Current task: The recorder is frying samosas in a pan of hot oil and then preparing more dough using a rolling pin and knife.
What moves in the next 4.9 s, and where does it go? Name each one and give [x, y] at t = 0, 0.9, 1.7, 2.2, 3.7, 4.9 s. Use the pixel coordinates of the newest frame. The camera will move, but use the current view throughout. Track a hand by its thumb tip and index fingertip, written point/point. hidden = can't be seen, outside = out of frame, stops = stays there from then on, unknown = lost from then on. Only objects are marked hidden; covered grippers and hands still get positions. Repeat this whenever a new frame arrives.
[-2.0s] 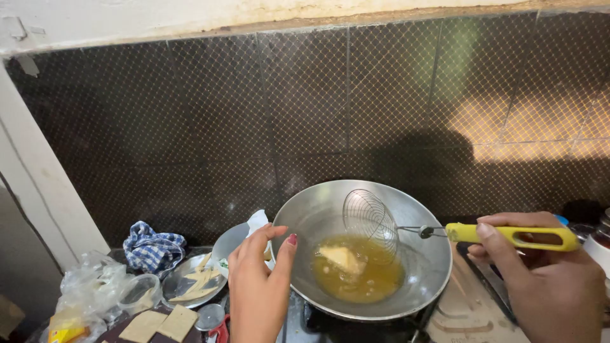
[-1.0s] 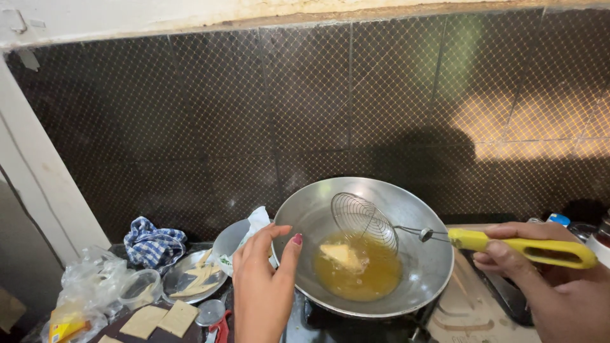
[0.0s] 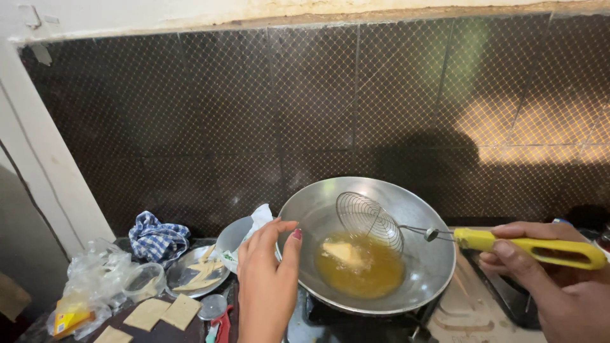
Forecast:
wire skimmer with yellow handle: [463, 237] [456, 233] [437, 230] [439, 229] [449, 239] [431, 251]
golden samosa: [344, 253] [344, 253] [344, 253] [344, 253] [331, 263] [333, 266]
right hand: [509, 242]/[506, 230] [493, 237]/[492, 231] [469, 231]/[467, 224] [468, 231]/[467, 225] [499, 237]/[492, 230] [481, 255]/[472, 246]

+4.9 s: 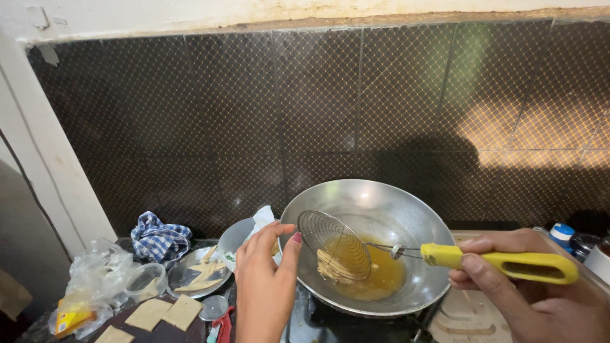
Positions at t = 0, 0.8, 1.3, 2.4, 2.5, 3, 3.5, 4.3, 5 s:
wire skimmer with yellow handle: [432, 253] [432, 258] [428, 259] [425, 263] [424, 264] [423, 258] [441, 253] [442, 244] [432, 251]
golden samosa: [335, 267] [334, 265] [334, 265] [335, 268] [335, 267] [355, 253] stops
right hand: [482, 257]/[473, 249] [483, 263]/[477, 253] [478, 263]/[473, 253] [473, 264]/[466, 253] [470, 266]/[465, 255] [455, 275]/[457, 262] [476, 263]/[479, 253] [481, 254]/[479, 246] [467, 264]/[464, 252]

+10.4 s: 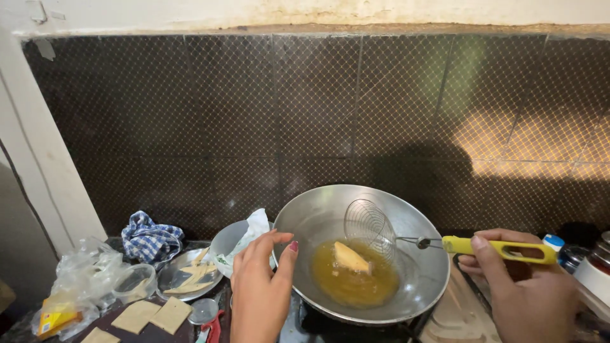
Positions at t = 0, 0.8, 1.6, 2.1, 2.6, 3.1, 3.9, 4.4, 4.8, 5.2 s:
wire skimmer with yellow handle: [451, 244] [453, 247] [441, 253] [436, 254] [435, 261] [435, 259] [453, 244] [450, 246] [454, 246] [454, 250]
golden samosa: [351, 258] [324, 272] [324, 273] [323, 272] [325, 272] [333, 265] [339, 262] [339, 262] [335, 266] [322, 272]
right hand: [485, 242]/[486, 240] [495, 245]/[496, 241] [480, 249]/[480, 246] [474, 248]/[472, 247] [483, 259]/[482, 252] [471, 256]/[473, 250] [488, 239]/[493, 238] [483, 239]/[488, 237] [493, 240]/[495, 237] [502, 245]/[502, 241]

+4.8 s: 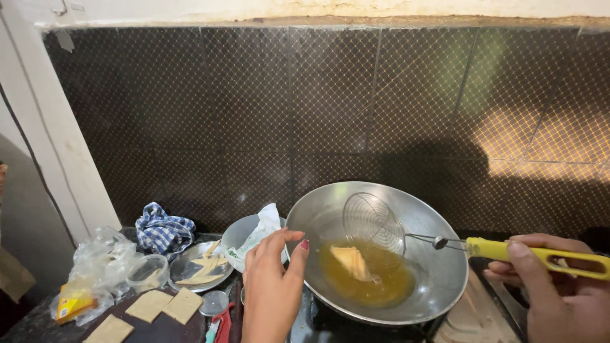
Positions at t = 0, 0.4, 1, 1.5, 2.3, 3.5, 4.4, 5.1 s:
wire skimmer with yellow handle: [476, 247] [475, 251] [468, 254] [456, 261] [455, 260] [436, 268] [440, 269] [446, 266]
golden samosa: [351, 262] [337, 268] stops
left hand: [303, 247]/[297, 233] [303, 247]/[296, 232] [304, 244]/[299, 231] [293, 231]/[291, 228] stops
right hand: [519, 242]/[521, 239] [529, 248]/[529, 244] [524, 252]/[523, 245] [508, 259]/[506, 255] [501, 263]/[502, 254] [485, 268]/[488, 258] [486, 265]/[490, 256] [491, 267]/[494, 260]

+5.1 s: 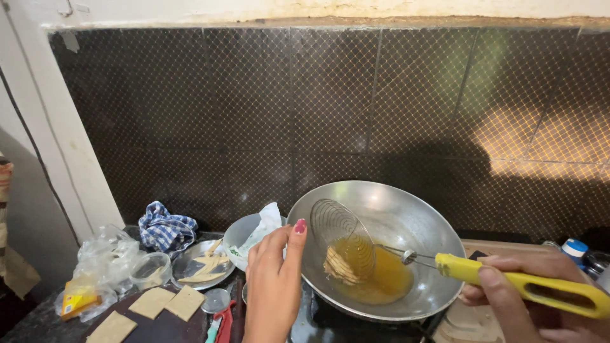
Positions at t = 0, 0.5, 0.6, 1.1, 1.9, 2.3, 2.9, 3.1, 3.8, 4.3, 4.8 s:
wire skimmer with yellow handle: [447, 265] [433, 265] [434, 266] [438, 264] [451, 258] [463, 252] [451, 258] [470, 252] [479, 254] [451, 251] [439, 257]
golden samosa: [340, 267] [347, 265] [351, 265] [362, 259] [366, 260] [364, 258] [364, 259] [367, 260] [358, 264] [332, 262] [331, 262]
right hand: [492, 266]/[495, 258] [471, 272]/[475, 261] [469, 272]/[474, 260] [468, 266]/[471, 258] [490, 258]/[496, 251] [501, 250]/[503, 246] [484, 255]/[488, 253] [502, 253]/[506, 250] [520, 246]/[521, 246] [501, 247]/[500, 249] [486, 260]/[485, 254]

